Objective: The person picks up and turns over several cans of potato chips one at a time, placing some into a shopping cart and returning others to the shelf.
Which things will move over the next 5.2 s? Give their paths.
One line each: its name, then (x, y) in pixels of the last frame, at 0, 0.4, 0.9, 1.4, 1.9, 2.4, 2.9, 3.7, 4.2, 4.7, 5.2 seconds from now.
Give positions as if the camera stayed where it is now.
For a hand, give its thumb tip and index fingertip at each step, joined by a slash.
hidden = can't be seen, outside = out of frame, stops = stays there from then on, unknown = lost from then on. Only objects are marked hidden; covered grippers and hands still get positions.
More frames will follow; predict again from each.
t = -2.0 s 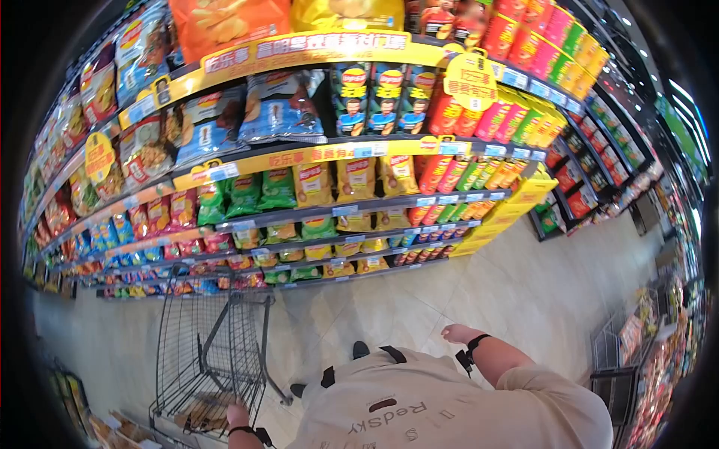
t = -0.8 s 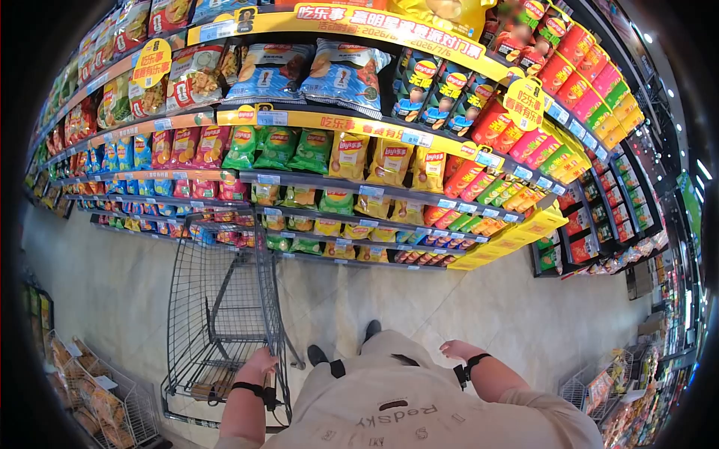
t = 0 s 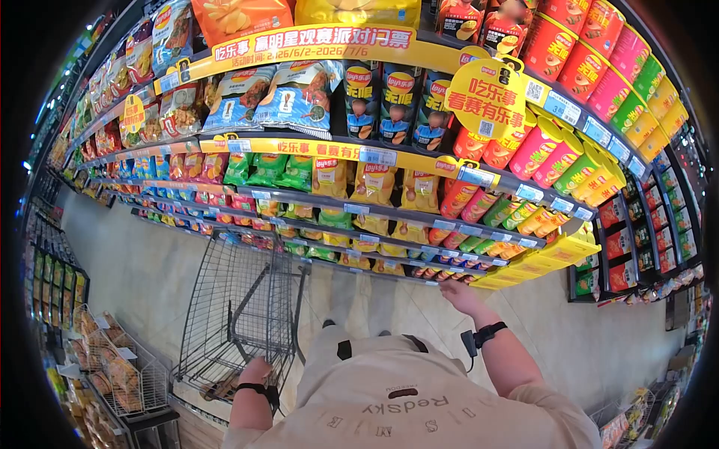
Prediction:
black and blue chip can with yellow lid: (361, 101) (361, 101) (359, 103) (348, 105) (325, 99) (318, 92) (312, 91) (283, 298) (237, 361) (224, 365) (251, 351)
left hand: (270, 366)/(264, 362) (270, 218)/(270, 201) (355, 92)/(346, 67) (351, 89)/(354, 76) (327, 95)/(313, 64) (324, 105)/(295, 73) (333, 94)/(293, 74) (270, 325)/(235, 303) (229, 392)/(213, 379) (213, 386)/(203, 379) (248, 355)/(238, 355)
right hand: (444, 293)/(440, 286) (407, 223)/(398, 194) (365, 144)/(358, 100) (361, 133)/(349, 95) (350, 128)/(335, 100) (343, 130)/(333, 96) (354, 158)/(348, 110) (320, 269)/(308, 271) (242, 327)/(250, 335) (231, 337)/(236, 339) (251, 339)/(254, 342)

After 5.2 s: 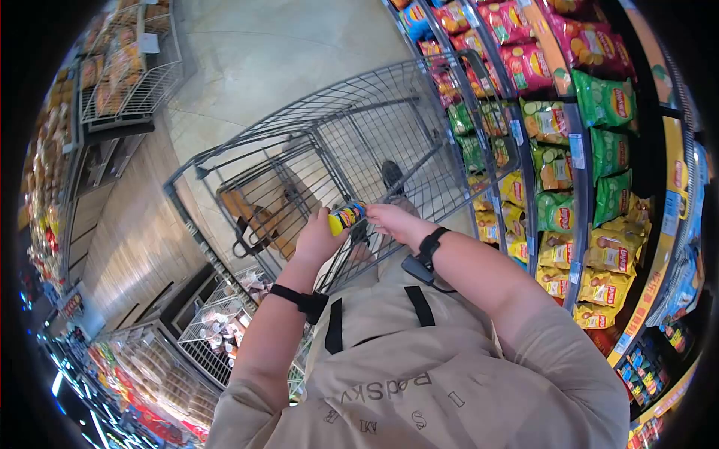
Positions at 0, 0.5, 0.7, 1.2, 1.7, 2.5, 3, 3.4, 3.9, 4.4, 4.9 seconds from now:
black and blue chip can with yellow lid: (645, 371) (645, 371) (645, 371) (645, 371) (645, 371) (645, 371) (645, 371) (645, 371) (645, 371) (642, 372) (656, 357)
left hand: (346, 232)/(327, 209) (358, 226)/(341, 213) (362, 229)/(340, 212) (336, 240)/(328, 221) (305, 277)/(301, 256) (431, 307)/(445, 286) (525, 344)/(542, 329) (580, 376)/(601, 371) (639, 383)/(662, 378) (649, 387)/(653, 382) (652, 379)/(675, 363)
right hand: (366, 211)/(360, 211) (355, 232)/(352, 228) (358, 224)/(354, 221) (387, 205)/(384, 201) (468, 277)/(463, 264) (497, 355)/(495, 343) (534, 383)/(536, 373) (562, 397)/(573, 387) (598, 409)/(620, 396) (618, 400)/(638, 393) (623, 402)/(640, 395)

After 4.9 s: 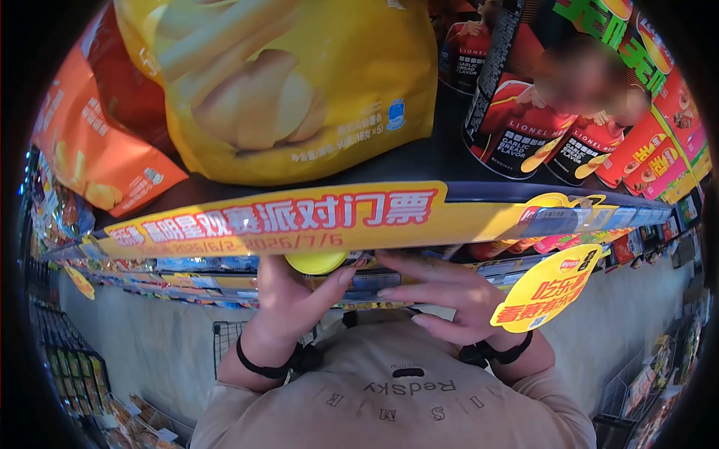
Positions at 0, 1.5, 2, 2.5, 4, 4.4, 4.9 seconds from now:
black and blue chip can with yellow lid: (324, 264) (324, 419) outside outside (297, 415) (301, 421) (301, 424)
left hand: (345, 275)/(302, 210) outside/(276, 446) outside outside (299, 421)/(292, 425) (295, 433)/(288, 433) outside
right hand: (421, 321)/(386, 294) (364, 404)/(350, 395) (288, 439)/(292, 439) (281, 446)/(283, 441) (286, 419)/(292, 419) (293, 418)/(299, 413) (283, 411)/(286, 406)

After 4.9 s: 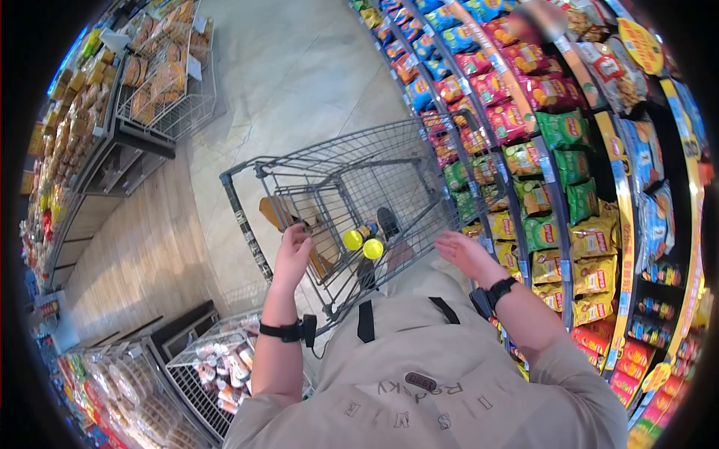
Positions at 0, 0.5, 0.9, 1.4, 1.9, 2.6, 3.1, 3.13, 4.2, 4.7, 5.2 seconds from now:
black and blue chip can with yellow lid: hidden hidden (647, 340) (647, 340) (647, 340) (647, 338) (647, 336) (648, 336) (651, 325) (606, 365) (584, 386)
left hand: (308, 240)/(302, 225) (366, 236)/(366, 218) (424, 235)/(428, 221) (509, 278)/(515, 265) (561, 324)/(570, 312) (628, 339)/(641, 332) (644, 337)/(656, 323) (645, 337)/(655, 326) (641, 345)/(663, 318) (606, 384)/(621, 347) (594, 406)/(603, 358)
right hand: (450, 237)/(441, 233) (506, 291)/(499, 282) (521, 331)/(516, 322) (539, 364)/(538, 354) (567, 384)/(570, 373) (606, 382)/(623, 366) (627, 358)/(640, 347) (629, 356)/(640, 346) (635, 352)/(651, 338) (589, 384)/(611, 359) (578, 401)/(586, 378)

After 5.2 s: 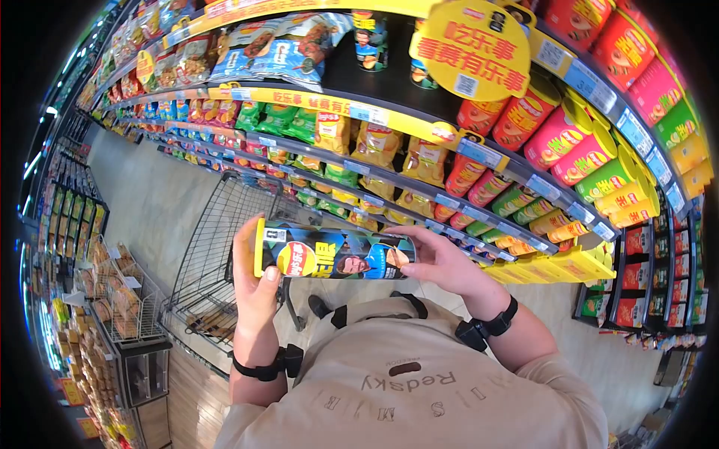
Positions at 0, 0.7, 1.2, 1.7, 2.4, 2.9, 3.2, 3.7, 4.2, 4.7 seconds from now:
black and blue chip can with yellow lid: (335, 254) (242, 293) (232, 311) (244, 301) (253, 295) (266, 278) (266, 278) (266, 278) (266, 278) hidden
left hand: (274, 274)/(258, 217) (187, 314)/(180, 291) (183, 335)/(180, 319) (201, 306)/(198, 300) (236, 287)/(229, 290) (222, 285)/(218, 287) (202, 301)/(199, 297) (212, 301)/(211, 294) (248, 227)/(250, 217) (376, 109)/(381, 83)
right hand: (401, 270)/(388, 232) (249, 267)/(250, 268) (216, 285)/(220, 285) (229, 274)/(231, 277) (233, 288)/(237, 290) (236, 247)/(243, 249) (250, 218)/(257, 215) (319, 248)/(321, 245) (378, 226)/(377, 214) (423, 147)/(433, 106)

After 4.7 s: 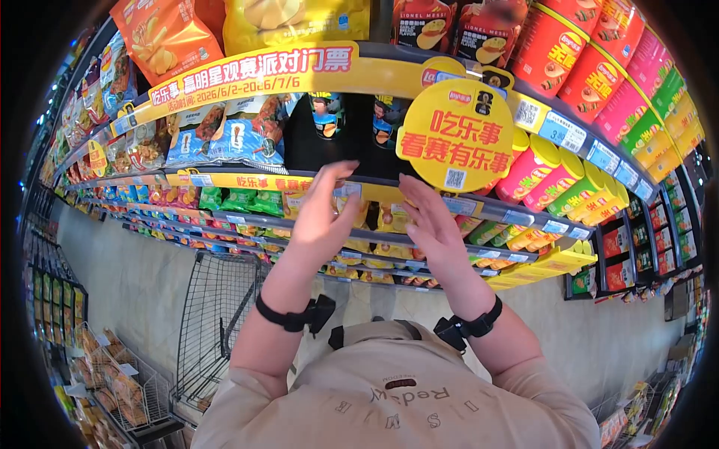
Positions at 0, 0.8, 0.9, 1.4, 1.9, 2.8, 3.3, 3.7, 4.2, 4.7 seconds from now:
black and blue chip can with yellow lid: (388, 121) (383, 134) (379, 134) (359, 125) (351, 123) hidden hidden hidden hidden (347, 118)
short red chip can with yellow lid: (455, 159) (455, 159) (455, 159) (455, 159) (455, 159) (466, 147) (449, 151) (471, 144) (389, 187) (287, 282)
left hand: (353, 196)/(353, 167) (377, 135)/(384, 118) (373, 137)/(382, 122) (358, 146)/(355, 113) (352, 156)/(346, 118) (453, 150)/(451, 125) (453, 184)/(449, 155) (469, 149)/(464, 131) (421, 202)/(394, 150) (281, 303)/(242, 256)
right hand: (408, 229)/(410, 182) (389, 155)/(399, 114) (387, 152)/(392, 114) (375, 141)/(373, 114) (368, 145)/(372, 106) (468, 215)/(480, 167) (467, 227)/(474, 178) (464, 219)/(474, 174) (450, 248)/(461, 197) (316, 297)/(309, 258)

